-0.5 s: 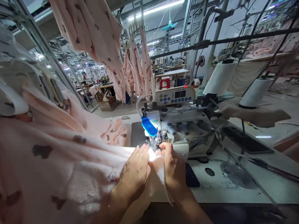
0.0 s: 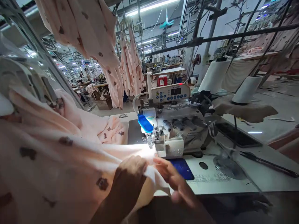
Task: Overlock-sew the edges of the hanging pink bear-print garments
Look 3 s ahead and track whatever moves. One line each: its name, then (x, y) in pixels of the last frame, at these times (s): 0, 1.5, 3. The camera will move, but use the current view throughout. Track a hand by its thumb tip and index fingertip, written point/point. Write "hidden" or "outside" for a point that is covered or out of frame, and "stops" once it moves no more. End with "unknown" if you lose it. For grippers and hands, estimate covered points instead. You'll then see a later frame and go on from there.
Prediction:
pink bear-print garment: (70, 168) (93, 162) (87, 168)
left hand: (142, 167)/(146, 174) (149, 180)/(157, 177) (149, 179)/(156, 169)
right hand: (176, 190)/(156, 160) (160, 178)/(161, 164) unknown

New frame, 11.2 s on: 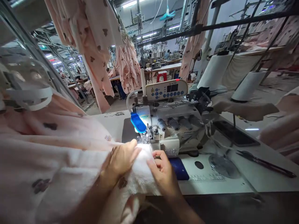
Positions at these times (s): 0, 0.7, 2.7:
pink bear-print garment: (70, 174) (87, 166) (77, 183)
right hand: (148, 159)/(150, 160) (150, 159)/(149, 146) (163, 196)/(151, 198)

